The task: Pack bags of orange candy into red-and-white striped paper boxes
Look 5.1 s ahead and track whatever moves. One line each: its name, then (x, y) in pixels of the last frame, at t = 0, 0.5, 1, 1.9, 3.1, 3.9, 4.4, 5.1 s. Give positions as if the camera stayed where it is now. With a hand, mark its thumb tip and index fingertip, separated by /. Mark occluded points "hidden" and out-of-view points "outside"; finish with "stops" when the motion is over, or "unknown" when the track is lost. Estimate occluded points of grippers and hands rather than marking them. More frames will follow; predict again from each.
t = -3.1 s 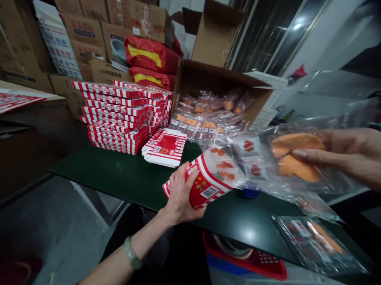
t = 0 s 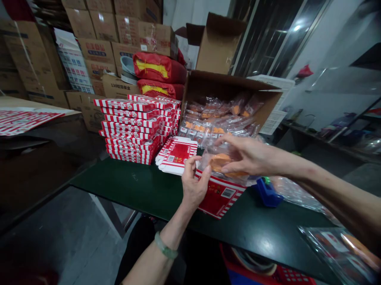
red-and-white striped paper box: (219, 197) (221, 194) (221, 193) (218, 193) (225, 195) (231, 195) (232, 198) (230, 190)
left hand: (208, 167)/(201, 159) (209, 166)/(200, 157) (209, 166)/(200, 157) (204, 171)/(198, 161) (213, 171)/(208, 172) (219, 174)/(215, 172) (222, 176)/(224, 180) (224, 186)/(223, 180)
right hand: (223, 166)/(218, 150) (237, 153)/(235, 155) (236, 162)/(233, 169) (215, 189)/(206, 178) (243, 185)/(253, 178) (254, 194)/(250, 187) (254, 191)/(247, 188) (282, 184)/(277, 182)

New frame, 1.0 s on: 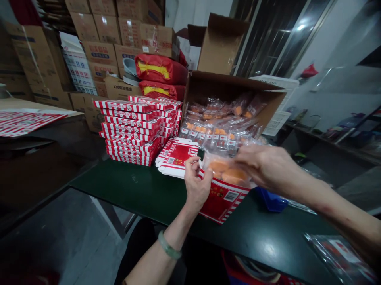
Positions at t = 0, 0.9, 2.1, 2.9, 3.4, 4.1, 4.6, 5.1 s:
red-and-white striped paper box: (221, 199) (215, 199) (218, 200) (224, 203) (227, 205) (217, 196) stops
left hand: (209, 170)/(200, 161) (204, 175)/(198, 164) (213, 175)/(209, 176) (219, 179)/(216, 176) (222, 181)/(225, 185) (225, 191)/(224, 185) (225, 189)/(223, 181) (224, 187)/(222, 181)
right hand: (238, 166)/(234, 173) (215, 194)/(206, 182) (245, 190)/(255, 183) (257, 200)/(252, 193) (257, 197)/(249, 194) (286, 189)/(281, 186) (281, 186)/(279, 188) (271, 198)/(268, 200)

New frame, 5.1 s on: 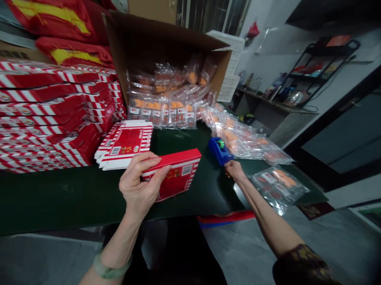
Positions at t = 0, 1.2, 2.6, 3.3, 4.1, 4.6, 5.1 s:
red-and-white striped paper box: (174, 174) (190, 183) outside outside stops
red-and-white striped paper box: (127, 142) (127, 142) (127, 142) (126, 142) (170, 163) (185, 160) (186, 165)
left hand: (165, 167)/(158, 163) (172, 207)/(165, 207) outside (140, 166)/(139, 151) (173, 167)/(168, 153) (180, 166)/(172, 158) (182, 169)/(177, 161)
right hand: (224, 159)/(222, 160) (188, 191)/(187, 201) (182, 161)/(179, 165) (122, 126)/(129, 121) (172, 132)/(177, 125) (192, 158)/(190, 153) (200, 155)/(202, 146)

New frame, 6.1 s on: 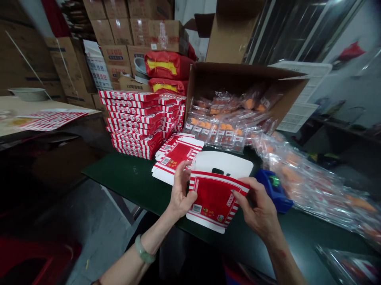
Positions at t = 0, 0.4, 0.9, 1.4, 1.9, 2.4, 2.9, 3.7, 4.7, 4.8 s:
red-and-white striped paper box: (215, 192) (212, 192) (210, 192) (211, 193) (214, 194) (210, 194) (208, 194) (206, 193) (224, 187) (224, 187)
left hand: (195, 191)/(185, 162) (181, 168)/(184, 156) (198, 167)/(198, 159) (192, 168)/(190, 164) (201, 171)/(197, 164) (206, 165)/(204, 164) (207, 170)/(206, 164) (199, 161)/(200, 164) (219, 175)/(219, 171) (219, 173)/(219, 170)
right hand: (236, 192)/(236, 182) (232, 194)/(233, 186) (231, 194)/(231, 187) (239, 186)/(245, 173) (234, 178)/(235, 181) (237, 174)/(234, 180) (224, 174)/(221, 179) (223, 174)/(215, 169) (247, 187)/(246, 178) (257, 186)/(255, 177)

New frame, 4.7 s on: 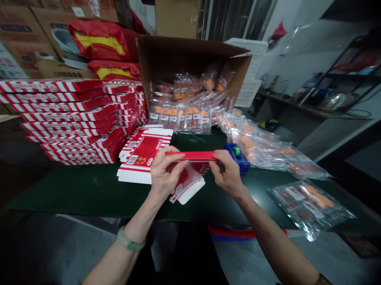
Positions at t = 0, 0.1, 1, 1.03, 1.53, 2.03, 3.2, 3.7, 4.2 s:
red-and-white striped paper box: (190, 172) (191, 172) (193, 169) (193, 168) (193, 169) (204, 176) (192, 214) (187, 210) (198, 257)
clear bag of orange candy: (310, 204) (310, 204) (310, 204) (310, 204) (310, 204) (310, 204) (310, 204) (300, 210) (255, 191)
left hand: (184, 162)/(183, 158) (183, 160)/(183, 157) (189, 164)/(189, 161) (189, 164)/(189, 161) (190, 164)/(190, 160) (201, 182)/(208, 181) (186, 194)/(179, 183) (179, 185)/(175, 192) (192, 204)/(187, 201)
right hand: (211, 165)/(208, 158) (219, 161)/(217, 154) unknown

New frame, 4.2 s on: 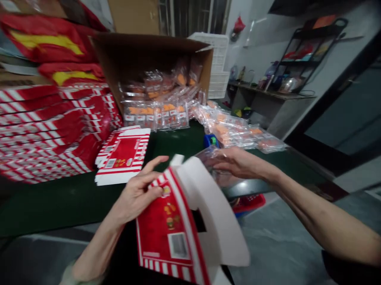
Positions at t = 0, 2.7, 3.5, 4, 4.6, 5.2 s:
red-and-white striped paper box: (173, 226) (142, 201) (160, 181) (169, 173) (162, 173) (156, 176)
clear bag of orange candy: (217, 165) hidden hidden (222, 123) (173, 119) (130, 135)
left hand: (164, 186)/(161, 185) (149, 173)/(148, 180) (160, 156)/(157, 162) (161, 152)/(162, 155) (144, 162)/(145, 162) (133, 166)/(136, 168)

